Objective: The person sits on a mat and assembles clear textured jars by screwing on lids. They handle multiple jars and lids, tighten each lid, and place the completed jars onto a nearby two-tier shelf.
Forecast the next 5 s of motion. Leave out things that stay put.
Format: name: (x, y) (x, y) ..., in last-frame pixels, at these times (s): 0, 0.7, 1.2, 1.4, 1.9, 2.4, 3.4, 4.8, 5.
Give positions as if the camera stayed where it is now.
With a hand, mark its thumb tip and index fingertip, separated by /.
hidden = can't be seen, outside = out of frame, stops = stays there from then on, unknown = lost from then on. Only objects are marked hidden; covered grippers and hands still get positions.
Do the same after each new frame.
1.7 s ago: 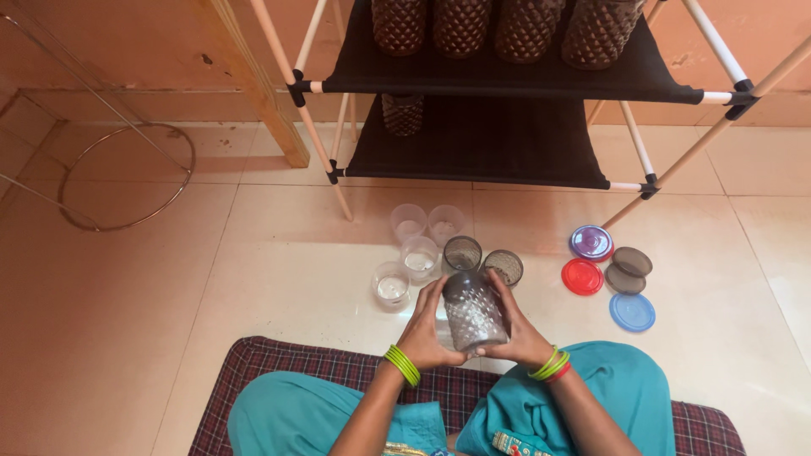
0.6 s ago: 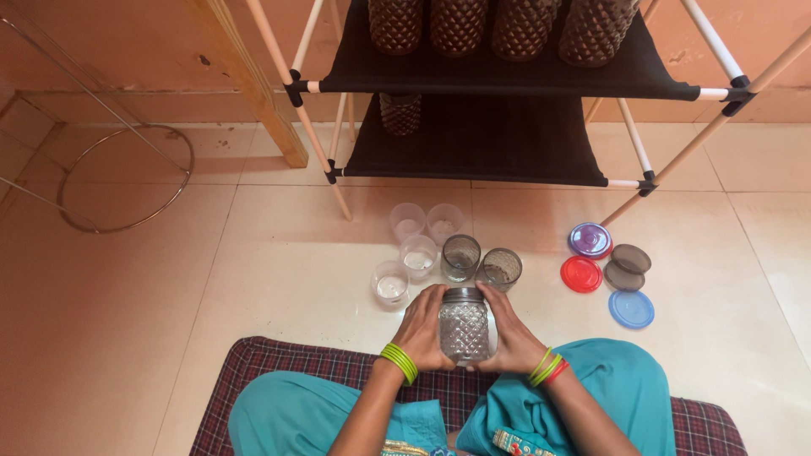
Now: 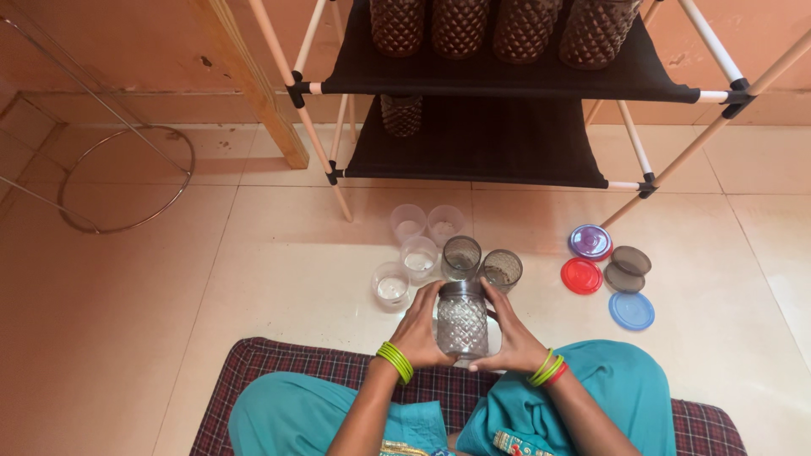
textured smoky jar with dark lid: (463, 319) (460, 315) (450, 302) (450, 299) (453, 305) (463, 324) (464, 315) (465, 304) (461, 303)
left hand: (454, 357)/(442, 281) (462, 352)/(442, 276) (460, 327)/(436, 277) (450, 331)/(428, 277) (445, 312)/(433, 279) (442, 305)/(445, 303) (461, 321)/(436, 278) (450, 310)/(438, 281) (458, 321)/(438, 272)
right hand: (471, 368)/(485, 278) (471, 357)/(483, 283) (464, 341)/(491, 280) (489, 308)/(490, 280) (480, 329)/(483, 278) (476, 341)/(486, 295) (489, 306)/(484, 290) (486, 315)/(497, 283) (486, 300)/(486, 282)

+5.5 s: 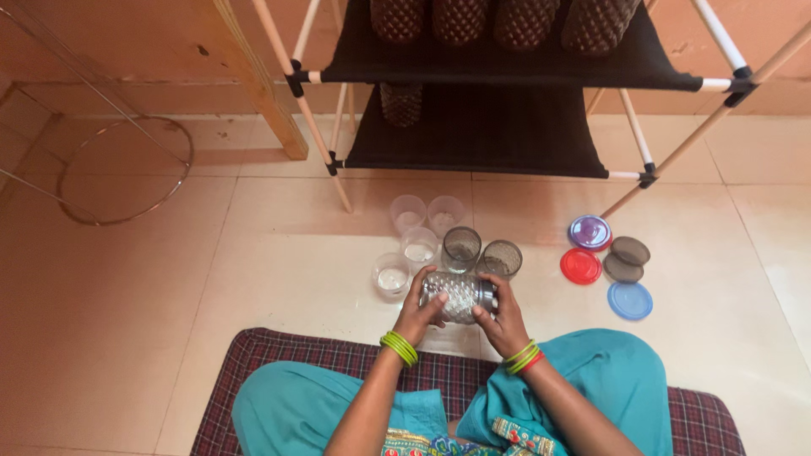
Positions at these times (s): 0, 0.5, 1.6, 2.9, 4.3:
textured smoky jar with dark lid: (459, 298) (462, 258) (443, 232) (438, 244) (442, 239)
left hand: (445, 298)/(433, 269) (436, 251)/(439, 220) (407, 239)/(408, 196) (433, 277)/(394, 209) (418, 268)/(405, 206)
right hand: (476, 305)/(484, 276) (475, 283)/(501, 234) (464, 253)/(479, 200) (473, 219)/(461, 206) (463, 250)/(473, 204)

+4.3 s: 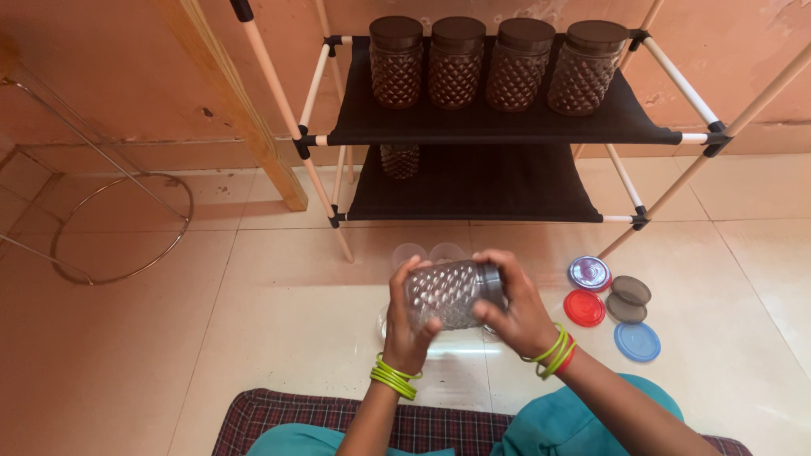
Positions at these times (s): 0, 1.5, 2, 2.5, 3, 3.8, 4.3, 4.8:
left hand: (435, 326)/(416, 261) (452, 336)/(412, 264) (428, 316)/(417, 265) (418, 303)/(432, 267) (420, 306)/(428, 262) (449, 331)/(417, 266) (427, 308)/(420, 262) (418, 306)/(431, 265)
right hand: (476, 306)/(482, 259) (483, 292)/(474, 266) (476, 318)/(486, 261) (465, 343)/(484, 279) (471, 335)/(490, 273) (480, 303)/(477, 270) (468, 327)/(484, 268) (465, 346)/(484, 288)

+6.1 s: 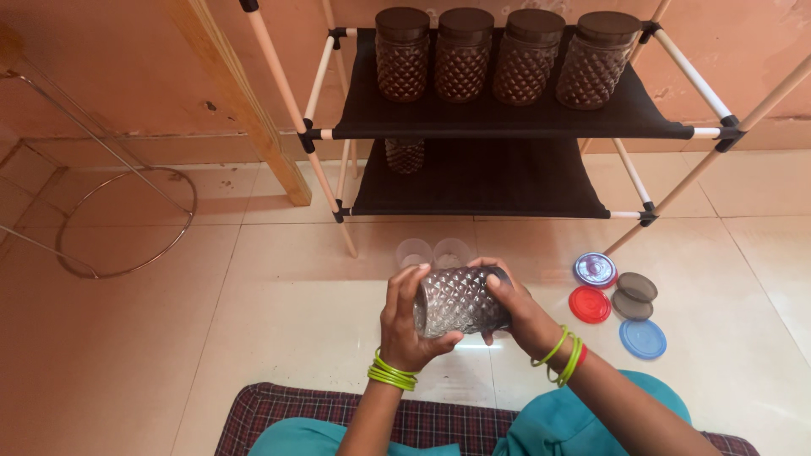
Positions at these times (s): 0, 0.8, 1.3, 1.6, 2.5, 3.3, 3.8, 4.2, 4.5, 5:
textured smoky jar with dark lid: (463, 300) (454, 305) (461, 297) (462, 299) (460, 300) (469, 301) (473, 303) (475, 294) (484, 270) (494, 205)
left hand: (470, 338)/(424, 263) (421, 297)/(432, 261) (432, 313)/(423, 259) (461, 331)/(418, 261) (437, 316)/(426, 265) (456, 333)/(426, 262) (472, 343)/(438, 273) (462, 324)/(439, 272) (453, 293)/(446, 271) (467, 240)/(454, 213)
right hand: (490, 280)/(472, 267) (470, 332)/(484, 270) (482, 310)/(490, 261) (492, 283)/(479, 263) (479, 326)/(490, 269) (496, 292)/(488, 263) (494, 294)/(482, 270) (486, 306)/(494, 252) (476, 304)/(506, 241) (484, 244)/(499, 206)

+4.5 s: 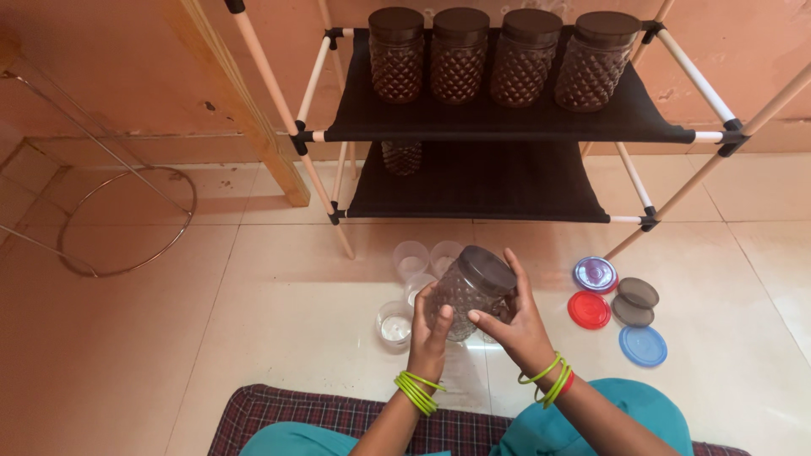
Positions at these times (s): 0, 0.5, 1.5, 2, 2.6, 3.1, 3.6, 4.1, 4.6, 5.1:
textured smoky jar with dark lid: (470, 290) (482, 228) (475, 211) (473, 215) (474, 194) stops
smoky grey lid: (632, 310) (632, 310) (632, 310) (632, 310) (632, 310) (632, 310) (632, 310) (632, 310) (617, 372) (584, 364)
smoky grey lid: (637, 293) (637, 293) (637, 293) (637, 293) (637, 293) (637, 293) (637, 293) (637, 293) (613, 347) (577, 335)
red plastic lid: (588, 309) (588, 309) (588, 309) (588, 309) (588, 309) (588, 309) (588, 309) (588, 309) (568, 350) (535, 340)
translucent blue-purple lid: (594, 274) (594, 274) (594, 274) (594, 274) (594, 274) (594, 274) (594, 274) (594, 274) (591, 304) (586, 295)
red plastic lid: (603, 285) (603, 285) (603, 285) (603, 285) (603, 285) (603, 285) (603, 285) (598, 295) (592, 306) (594, 304)
left hand: (447, 304)/(440, 280) (462, 248)/(450, 220) (483, 222)/(451, 184) (480, 229)/(452, 189) (482, 238)/(449, 197) (489, 290)/(462, 239) (458, 357)/(441, 306) (433, 389)/(412, 348) (441, 399)/(421, 356) (450, 392)/(437, 352)
right hand: (470, 315)/(502, 251) (480, 253)/(496, 214) (478, 209)/(488, 193) (476, 211)/(481, 198) (490, 225)/(518, 181) (491, 289)/(506, 239) (558, 307)/(568, 280) (628, 317)/(672, 302) (589, 350)/(601, 319) (563, 347)/(567, 328)

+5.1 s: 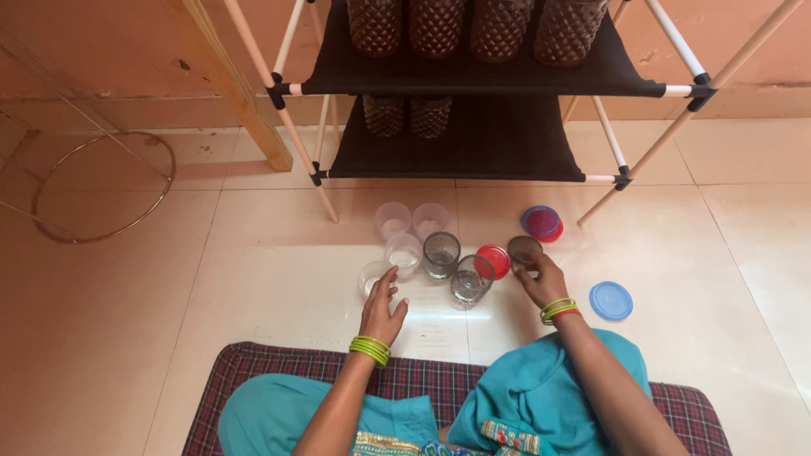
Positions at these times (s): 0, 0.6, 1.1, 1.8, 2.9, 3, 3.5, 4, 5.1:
textured smoky jar: (471, 280) (471, 280) (471, 280) (471, 280) (444, 312) (443, 307) (440, 308) stops
smoky grey lid: (523, 267) (522, 270) (514, 281) (487, 291) (464, 308) (463, 303) (460, 305) (457, 301) (452, 306)
left hand: (406, 302)/(394, 266) (405, 305)/(396, 269) (407, 308)/(401, 273) (413, 316)/(413, 281) (438, 340)/(430, 287) (436, 340)/(430, 284) (434, 335)/(428, 286) (431, 333)/(425, 285) (431, 333)/(429, 280)
right hand: (518, 270)/(524, 254) (518, 293)/(517, 278) (505, 294)/(502, 283) (484, 283)/(491, 271) (468, 293)/(470, 288) (469, 292)/(470, 287) (469, 293)/(468, 285) (468, 295)/(465, 281) (466, 293)/(467, 288)

